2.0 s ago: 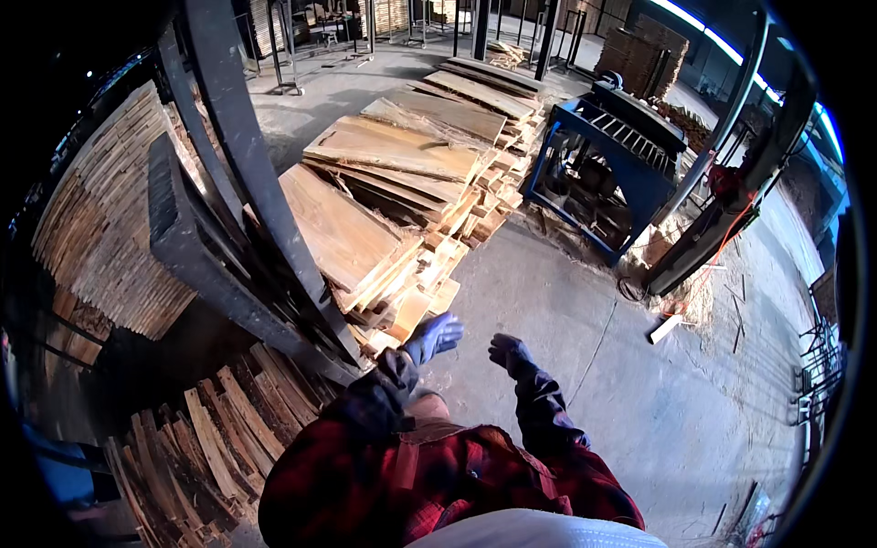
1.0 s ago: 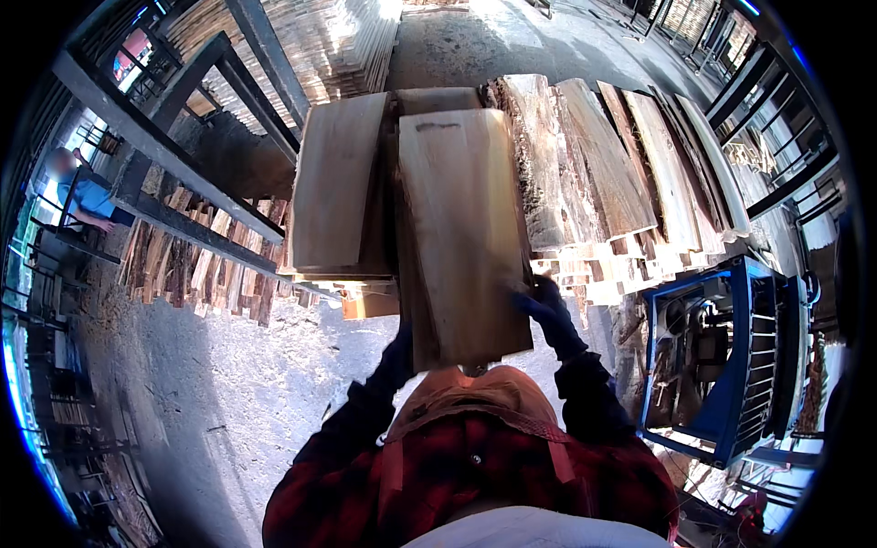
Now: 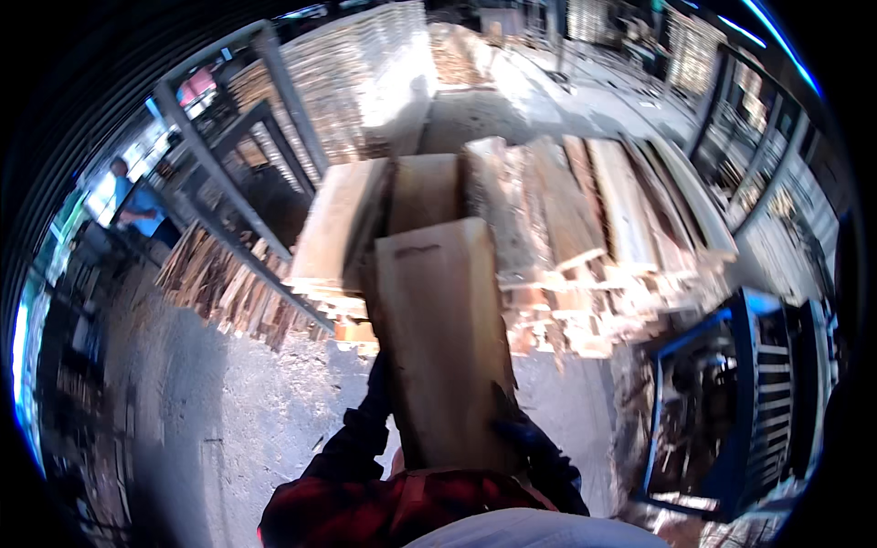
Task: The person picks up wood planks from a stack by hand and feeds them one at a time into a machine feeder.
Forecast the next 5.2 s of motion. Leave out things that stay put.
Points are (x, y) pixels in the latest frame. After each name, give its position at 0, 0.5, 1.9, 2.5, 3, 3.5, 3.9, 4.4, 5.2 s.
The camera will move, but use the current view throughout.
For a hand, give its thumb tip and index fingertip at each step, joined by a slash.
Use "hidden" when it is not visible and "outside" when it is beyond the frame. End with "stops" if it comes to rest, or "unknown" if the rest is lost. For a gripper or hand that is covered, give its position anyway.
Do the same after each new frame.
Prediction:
wide pale plank with bark edges: (444, 342) (707, 394) hidden hidden (777, 452) (802, 425) (801, 419) (813, 402) hidden
pale tapered wood plank: hidden hidden hidden (830, 345) (830, 345) (830, 345) (830, 345) (830, 345) (811, 390)
left hand: (389, 355)/(400, 341) (629, 354)/(637, 348) (815, 360)/(813, 351) unknown
right hand: (495, 422)/(495, 394) (675, 475)/(683, 443) (817, 392)/(814, 391) (766, 496)/(764, 485) (703, 501)/(709, 505) (757, 467)/(761, 472) (741, 455)/(759, 460) (749, 444)/(765, 448) (809, 416)/(807, 411)

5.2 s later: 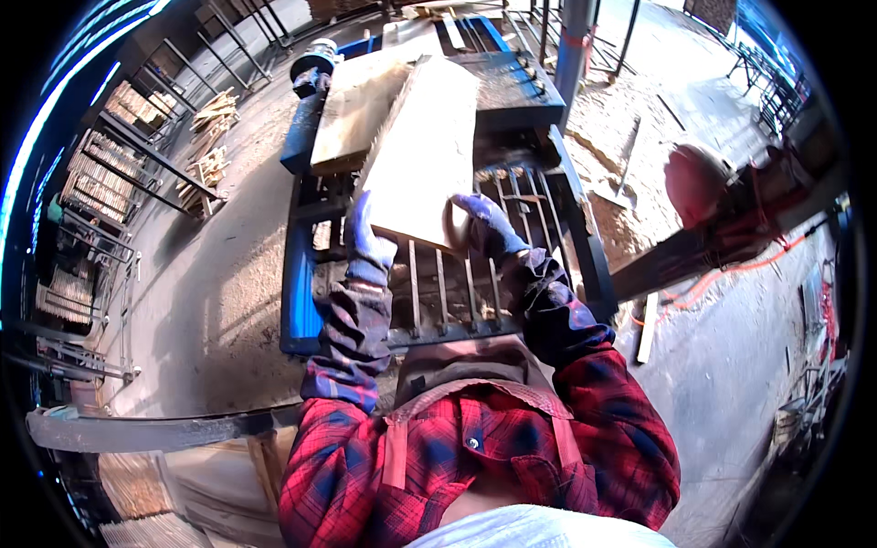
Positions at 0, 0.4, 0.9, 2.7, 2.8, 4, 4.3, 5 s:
pale tapered wood plank: (423, 151) (490, 272) (494, 241) hidden hidden hidden hidden hidden
thin pale wood plank: (354, 110) (354, 110) (354, 110) (572, 96) (594, 119) (468, 240) (463, 207) hidden
orange-toned wood plank: hidden hidden hidden (360, 125) (360, 125) (360, 125) (360, 125) (375, 150)
left hand: (359, 193)/(367, 183) (460, 320)/(457, 309) (462, 283)/(462, 281) (520, 149)/(515, 131) (523, 169)/(524, 150) (428, 295)/(414, 283) (432, 249)/(422, 243) (384, 244)/(388, 238)
right hand: (473, 190)/(462, 189) (536, 328)/(532, 317) (530, 347)/(542, 295) (642, 226)/(604, 208) (657, 235)/(616, 215) (513, 330)/(523, 282) (505, 284)/(510, 242) (457, 152)/(449, 152)

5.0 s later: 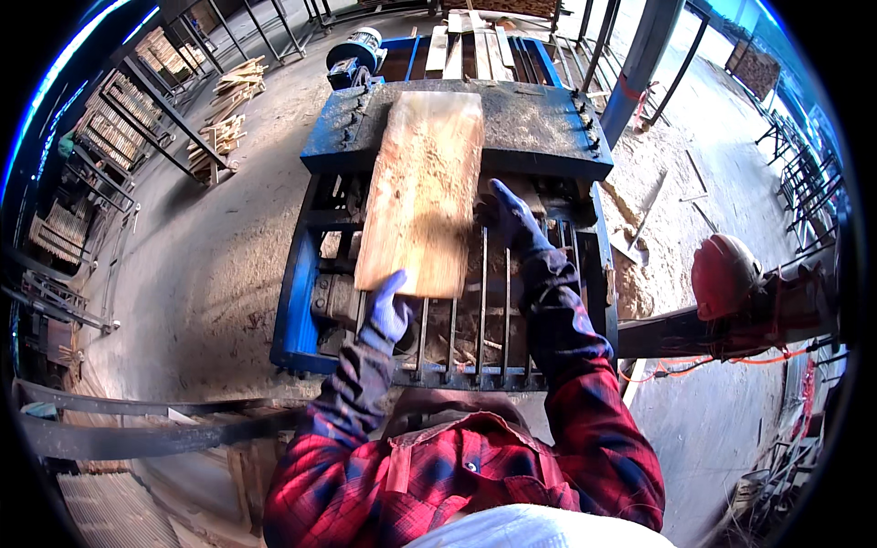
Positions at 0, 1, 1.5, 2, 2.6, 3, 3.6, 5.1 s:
orange-toned wood plank: (422, 192) (484, 407) (459, 365) (429, 276) (418, 182) hidden hidden hidden
wood plank with dark knot: hidden hidden hidden hidden hidden (225, 525) (225, 525) (321, 538)
left hand: (399, 275)/(404, 268) (396, 417)/(418, 410) (404, 352)/(394, 337) (388, 324)/(379, 312) (397, 226)/(393, 215) (393, 363)/(386, 361) outside/(340, 543) outside
right hand: (495, 192)/(485, 187) (523, 401)/(531, 384) (485, 369)/(489, 350) (446, 369)/(461, 327) (430, 259)/(441, 232) (428, 381)/(419, 377) (344, 500)/(343, 500) (425, 517)/(415, 512)

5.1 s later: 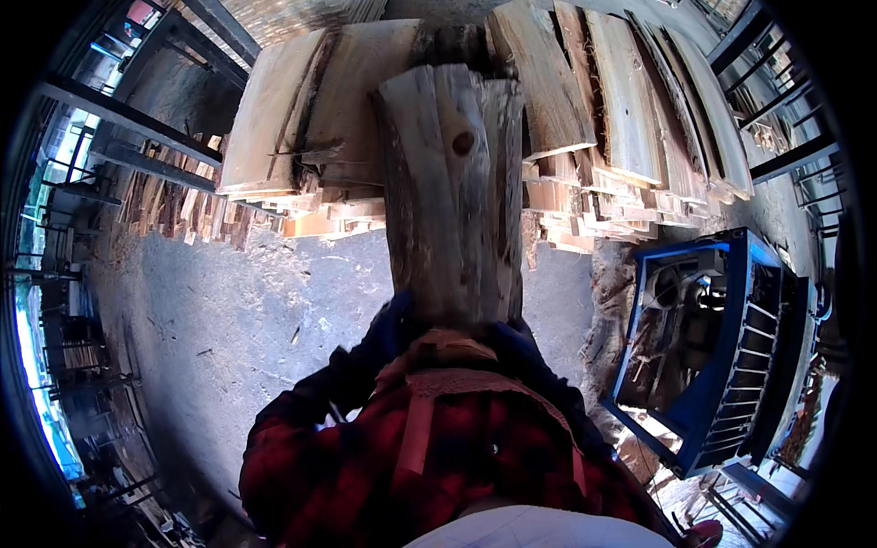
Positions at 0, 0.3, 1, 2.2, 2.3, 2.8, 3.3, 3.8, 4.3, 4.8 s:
narrow bark-covered slab: hidden hidden hidden (830, 364) hidden (734, 423) (626, 354) (676, 330) (714, 343) hidden
wood plank with dark knot: (452, 192) (460, 200) (496, 158) hidden hidden (790, 363) (790, 363) (790, 363) (798, 369) (668, 381)
left hand: (405, 296)/(425, 293) (384, 239)/(405, 255) (431, 150)/(452, 152) unknown
right hand: (489, 320)/(485, 304) (511, 269)/(502, 256) (563, 198)/(551, 183) (823, 392)/(821, 385) unknown

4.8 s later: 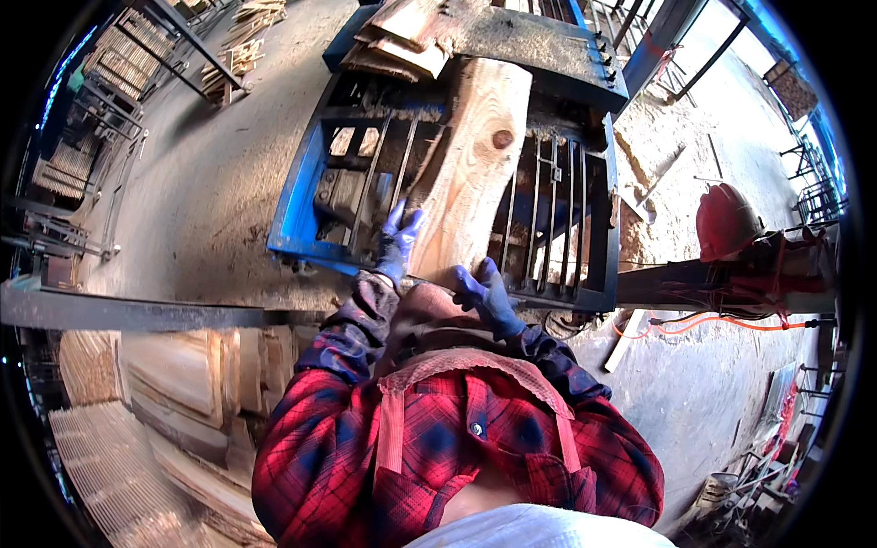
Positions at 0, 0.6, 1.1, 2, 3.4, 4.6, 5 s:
wood plank with dark knot: (470, 171) (430, 148) (436, 104) hidden hidden hidden hidden
rough knobby bark-edged slab: (414, 16) (414, 16) outside (515, 130) hidden hidden hidden
pale plank with rough bark strip: hidden hidden hidden (436, 10) (468, 49) (436, 93) (444, 62)
left hand: (421, 216)/(409, 197) (395, 184)/(383, 177) (405, 21)/(394, 15) (469, 176)/(448, 162) (406, 89)/(414, 91) (408, 38)/(381, 17) (437, 14)/(419, 13)
right hand: (460, 269)/(468, 272) (421, 233)/(436, 193) (451, 60)/(457, 61) (510, 195)/(511, 192) (477, 102)/(478, 111) (437, 151)/(450, 121) (456, 93)/(464, 85)

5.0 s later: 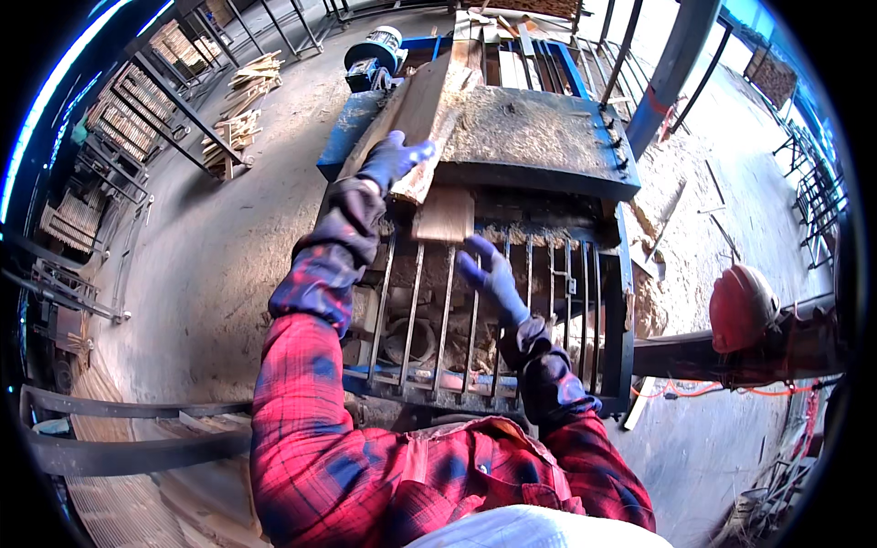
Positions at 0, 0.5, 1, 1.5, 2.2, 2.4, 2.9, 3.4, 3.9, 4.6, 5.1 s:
thick reddish wood slab: (422, 126) (475, 275) (435, 271) (438, 229) hidden hidden hidden hidden hidden hidden hidden
sawdust-covered wood plank: hidden (405, 152) (405, 152) (409, 127) (482, 348) (499, 372) (527, 344) (525, 284) (526, 233) hidden hidden
left hand: (431, 149)/(409, 138) (440, 333)/(434, 319) (411, 312)/(401, 311) (383, 172)/(387, 170) (413, 364)/(410, 360) (434, 375)/(432, 367) (461, 358)/(459, 348) (488, 332)/(469, 314) (493, 252)/(485, 243) (392, 531)/(387, 529) outside
right hand: (462, 258)/(470, 237) (471, 341)/(468, 327) (423, 365)/(433, 324) (446, 258)/(450, 243) (476, 382)/(469, 373) (493, 386)/(489, 375) (499, 417)/(530, 367) (503, 376)/(527, 331) (517, 284)/(528, 256) (429, 535)/(423, 526) outside

